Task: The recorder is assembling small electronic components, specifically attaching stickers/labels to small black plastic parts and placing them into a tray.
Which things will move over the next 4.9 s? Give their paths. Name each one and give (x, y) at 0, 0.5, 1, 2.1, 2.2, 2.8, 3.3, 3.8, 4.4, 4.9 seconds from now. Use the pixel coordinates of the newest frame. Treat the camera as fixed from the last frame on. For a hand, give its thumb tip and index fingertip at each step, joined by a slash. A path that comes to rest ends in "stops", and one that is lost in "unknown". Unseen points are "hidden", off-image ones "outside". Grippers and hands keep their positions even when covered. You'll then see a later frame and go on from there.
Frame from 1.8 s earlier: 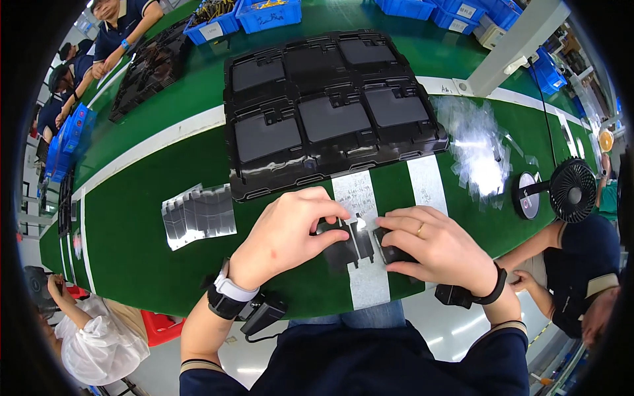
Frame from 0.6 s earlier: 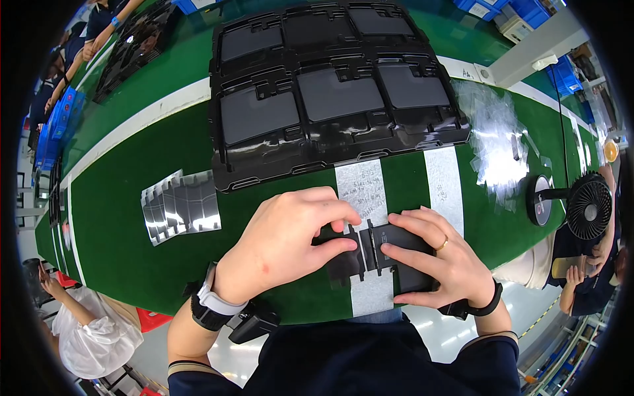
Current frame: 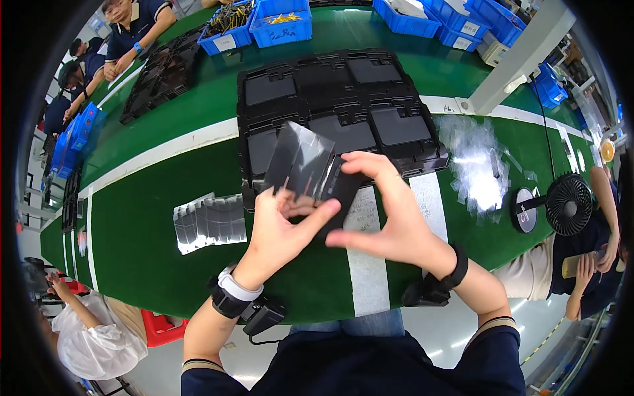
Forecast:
flat black battery: (339, 198) (340, 199) (344, 217) (334, 213) (334, 215) (335, 197) (307, 178) (326, 202) (330, 204) (325, 227)
clear sheet with black stickers: (300, 166) (325, 154) (343, 159) (357, 166) (356, 169) (363, 143) (334, 255) stops
left hand: (334, 207)/(321, 182) (327, 196)/(316, 181) (336, 213)/(328, 194) (324, 206)/(327, 195) (325, 207)/(327, 197) (325, 194)/(325, 187) (295, 167)/(297, 168) (317, 187)/(317, 188) (321, 192)/(318, 190) (326, 206)/(319, 210)
right hand: (334, 234)/(348, 169) (363, 185)/(355, 163) (365, 187)/(360, 191) (353, 214)/(348, 197) (353, 216)/(347, 199) (365, 184)/(361, 171) (351, 222)/(351, 206) (364, 199)/(353, 170) (369, 187)/(357, 181) (352, 222)/(368, 226)

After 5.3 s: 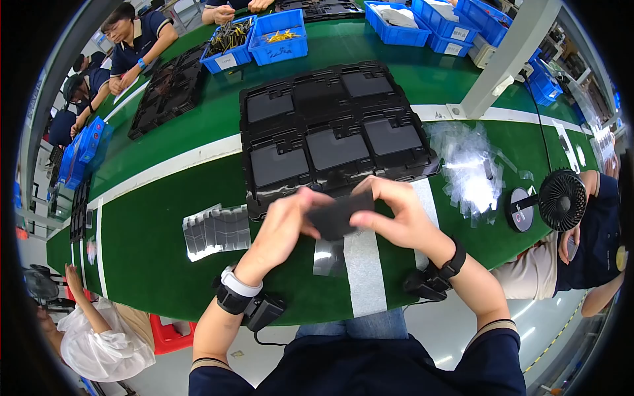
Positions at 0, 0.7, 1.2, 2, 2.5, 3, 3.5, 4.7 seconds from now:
flat black battery: (339, 216) (328, 182) (324, 94) (319, 87) stops
clear sheet with black stickers: (329, 257) (329, 257) (329, 257) (329, 257) (329, 257) (344, 266) (360, 221) (354, 252)
left hand: (305, 190)/(330, 209) (312, 189)/(316, 182) (327, 196)/(329, 193) (323, 191)/(324, 190) (333, 211)/(327, 207) (329, 251)/(331, 228) (326, 218)/(314, 202) (338, 236)/(337, 212)
right hand: (354, 217)/(358, 210) (351, 205)/(346, 201) (340, 86)/(341, 80) (334, 147)/(333, 112) (342, 199)/(345, 182) (336, 191)/(337, 174) (336, 187)/(331, 164) (388, 145)/(383, 144)

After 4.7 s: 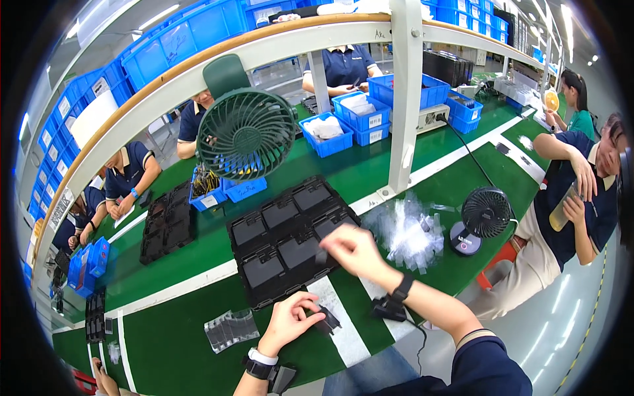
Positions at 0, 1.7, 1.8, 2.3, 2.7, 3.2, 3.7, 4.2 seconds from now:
flat black battery: (249, 229) (249, 229) (245, 227) (279, 282) (297, 288) (298, 290) (298, 291) (315, 294)
left hand: (321, 315)/(315, 299) (329, 309)/(321, 306) (329, 308)/(322, 306) (291, 288)/(271, 273) (300, 291)/(294, 285) (295, 292)/(294, 287) (296, 290)/(293, 285) (307, 298)/(315, 294)
right hand: (333, 242)/(330, 243) (263, 231)/(263, 215) (261, 232)/(260, 214) (309, 279)/(308, 270) (314, 287)/(312, 276) (313, 285)/(314, 280) (313, 287)/(309, 278) (323, 286)/(311, 274)

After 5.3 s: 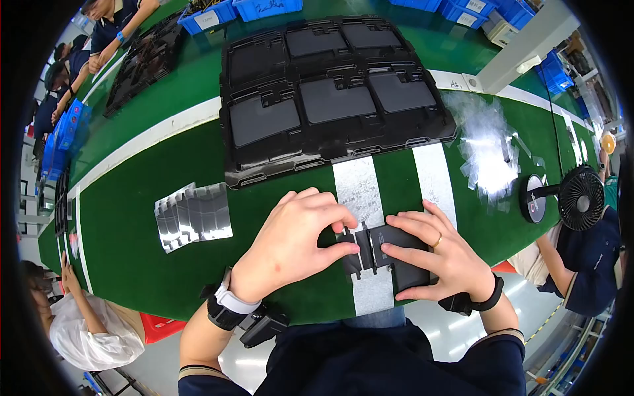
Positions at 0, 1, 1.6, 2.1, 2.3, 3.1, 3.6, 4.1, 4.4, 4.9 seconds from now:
flat black battery: (402, 255) (402, 255) (321, 184) (325, 182) (330, 185) (334, 200) (342, 187) (331, 209) (335, 186) (302, 162)
clear sheet with black stickers: (357, 251) (356, 250) (336, 158) (335, 163) (337, 158) (353, 155) (357, 170) (332, 180) (366, 139) (332, 240)
left hand: (351, 250)/(347, 229) (351, 253)/(353, 221) (319, 184)/(313, 169) (319, 184)/(308, 165) (320, 186)/(309, 165) (327, 198)/(321, 176) (331, 204)/(325, 191) (317, 207)/(307, 204) (321, 189)/(319, 176) (292, 160)/(291, 155)
right hand: (402, 295)/(385, 251) (400, 294)/(386, 248) (357, 180)/(366, 146) (360, 168)/(355, 158) (367, 169)/(361, 159) (349, 201)/(339, 184) (351, 199)/(349, 182) (344, 219)/(337, 204) (356, 186)/(348, 170) (360, 210)/(364, 202)

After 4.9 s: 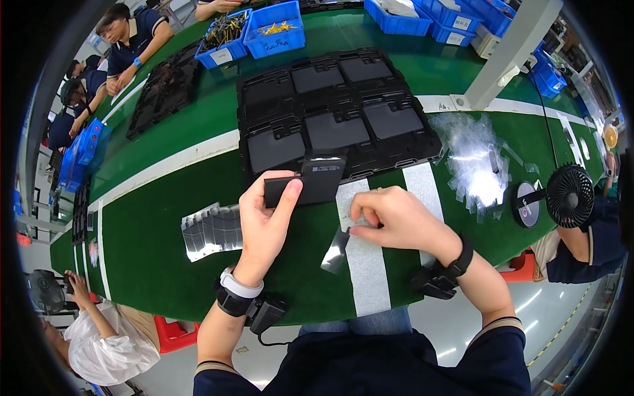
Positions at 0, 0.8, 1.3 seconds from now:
flat black battery: (309, 185) (327, 214) (329, 216)
left hand: (300, 183)/(299, 179) (320, 205)/(317, 203) (324, 211)/(319, 205)
right hand: (359, 224)/(363, 217) (354, 211)/(341, 186) (360, 198)/(352, 198)

